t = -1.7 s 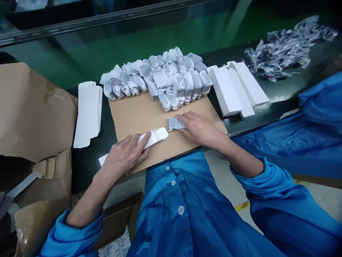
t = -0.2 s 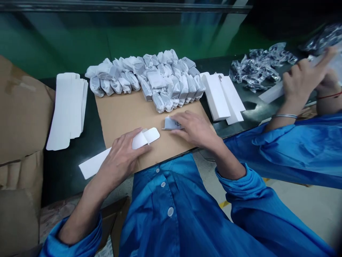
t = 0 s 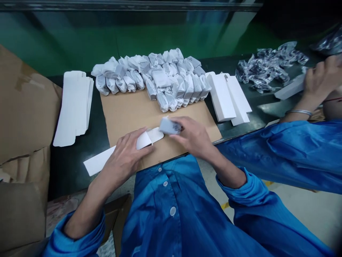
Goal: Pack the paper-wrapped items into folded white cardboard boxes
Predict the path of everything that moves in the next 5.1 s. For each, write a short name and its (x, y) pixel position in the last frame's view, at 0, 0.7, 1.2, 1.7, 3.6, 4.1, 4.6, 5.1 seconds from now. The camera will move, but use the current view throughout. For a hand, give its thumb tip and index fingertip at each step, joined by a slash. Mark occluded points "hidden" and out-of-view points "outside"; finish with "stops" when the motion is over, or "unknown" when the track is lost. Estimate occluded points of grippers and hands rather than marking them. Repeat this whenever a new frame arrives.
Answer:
white cardboard box: (122, 152) (117, 155) (115, 154) (107, 160) (265, 75) (268, 87) (268, 87) hidden
paper-wrapped item: (170, 126) (153, 140) (151, 135) (145, 138) hidden hidden hidden hidden
white cardboard box: (71, 108) (71, 108) (71, 108) (71, 108) (71, 108) (76, 106) (149, 152) (157, 149)
left hand: (142, 152)/(153, 148) (138, 154)/(155, 149) (138, 151)/(149, 141) (136, 151)/(146, 139) (103, 118)/(85, 104) (74, 126)/(72, 121) (110, 148)/(106, 142) (124, 154)/(126, 148)
right hand: (170, 135)/(166, 123) (157, 145)/(149, 139) (154, 138)/(149, 120) (146, 138)/(142, 121) (261, 95)/(274, 81) (129, 150)/(127, 128) (160, 158)/(154, 143) (163, 153)/(151, 135)

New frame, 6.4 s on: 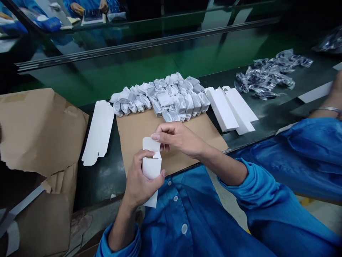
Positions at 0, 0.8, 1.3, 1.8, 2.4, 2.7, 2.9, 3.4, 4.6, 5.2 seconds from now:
white cardboard box: (152, 173) (152, 181) (143, 161) (148, 162) (142, 163) (140, 163) (139, 164) (132, 167) (279, 97) hidden
paper-wrapped item: (165, 100) (165, 100) (164, 97) (177, 140) (185, 140) (176, 157) (170, 153) (164, 146) hidden hidden
white cardboard box: (98, 132) (98, 132) (98, 132) (98, 132) (98, 132) (98, 132) (98, 132) (98, 132) hidden (160, 161)
left hand: (160, 168)/(151, 154) (163, 170)/(145, 145) (126, 139)/(120, 137) (154, 171)/(161, 158) (155, 164)/(171, 161) (156, 166)/(170, 164) (155, 166)/(170, 163) (156, 163)/(167, 159) unknown
right hand: (152, 138)/(156, 143) (151, 166)/(146, 166) (156, 96)/(157, 91) (178, 136)/(173, 132) (185, 147)/(182, 135) (180, 157)/(171, 151) (173, 155)/(165, 148) (166, 155)/(164, 137) (203, 91)/(198, 82) (171, 168)/(173, 163)

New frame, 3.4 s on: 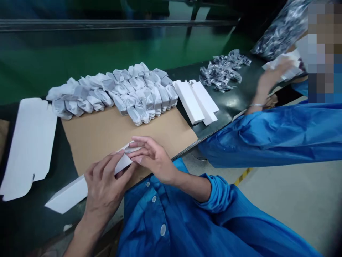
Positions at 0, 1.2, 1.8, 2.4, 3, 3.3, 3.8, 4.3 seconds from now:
white cardboard box: (91, 182) (232, 89) hidden hidden hidden hidden hidden hidden
white cardboard box: (29, 146) hidden (131, 166) (140, 171) (139, 148) (110, 165) (120, 182) (125, 183)
right hand: (134, 160)/(130, 139) (168, 83)/(162, 73) (138, 174)/(143, 167) (140, 187)/(123, 158) (148, 150)/(138, 139) (122, 184)/(108, 159) (118, 172)/(108, 165) (104, 167)/(103, 159)

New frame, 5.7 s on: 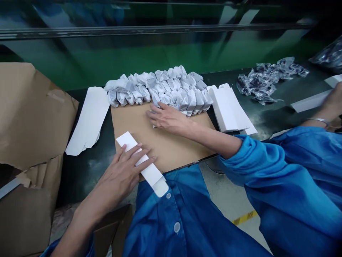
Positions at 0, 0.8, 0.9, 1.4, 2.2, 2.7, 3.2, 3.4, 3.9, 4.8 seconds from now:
white cardboard box: (142, 163) (121, 161) (121, 161) (123, 160) (137, 154) (234, 111) (230, 104) stops
paper-wrapped item: (158, 118) (178, 137) (180, 137) (160, 153) hidden hidden hidden hidden hidden hidden
white cardboard box: (88, 121) (88, 121) (88, 121) (88, 121) (88, 121) (121, 118) (168, 114) (161, 142) (172, 156) (157, 172)
left hand: (135, 167)/(153, 157) (139, 161)/(154, 157) (139, 162)/(154, 160) (148, 164)/(155, 166) (130, 143)/(120, 125) unknown
right hand: (156, 119)/(153, 121) (184, 136)/(182, 133) (184, 143)/(183, 135) (165, 155)/(160, 154) (155, 146)/(151, 133) (251, 84)/(234, 85) (165, 141)/(162, 118) (172, 152)/(171, 147) (171, 164)/(161, 141) (160, 155)/(154, 136)

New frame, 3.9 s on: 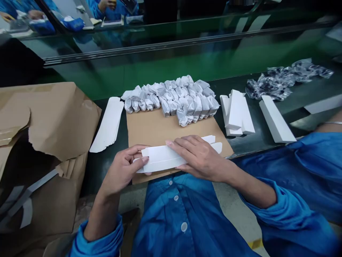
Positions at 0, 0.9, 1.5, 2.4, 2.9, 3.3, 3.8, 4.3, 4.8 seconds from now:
white cardboard box: (176, 155) (163, 168) (160, 168) (162, 159) (162, 169) (154, 160) (138, 159) (137, 162) (138, 163)
paper-wrapped item: (166, 107) (166, 107) (166, 107) (166, 107) (166, 107) (166, 107) (165, 111) (165, 113) (166, 137)
left hand: (151, 159)/(152, 156) (170, 156)/(153, 133) (169, 173)/(162, 155) (170, 165)/(148, 137) (167, 160)/(148, 139) (139, 146)/(131, 134) (150, 162)/(146, 148) (156, 162)/(165, 156) (154, 163)/(165, 157)
right hand: (176, 164)/(167, 142) (165, 154)/(161, 138) (176, 130)/(172, 136) (163, 154)/(160, 152) (159, 153)/(153, 148) (161, 114)/(157, 117) (163, 110)/(164, 115) (162, 113)/(163, 116) (159, 120)/(157, 119)

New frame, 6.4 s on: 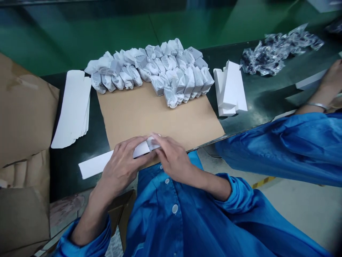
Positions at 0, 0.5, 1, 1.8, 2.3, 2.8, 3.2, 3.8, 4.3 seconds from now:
white cardboard box: (118, 158) (218, 101) (260, 91) (266, 98) (266, 98) hidden hidden hidden hidden
white cardboard box: (71, 109) (71, 109) (69, 100) (148, 148) (160, 152) (152, 136) (136, 146) (144, 157) (145, 159)
right hand: (159, 150)/(149, 133) (267, 69)/(277, 28) (252, 55)/(246, 50) (158, 160)/(151, 135) (165, 159)/(154, 140) (166, 141)/(159, 126) (142, 166)/(137, 132) (142, 119)/(146, 129) (141, 141)/(138, 138)

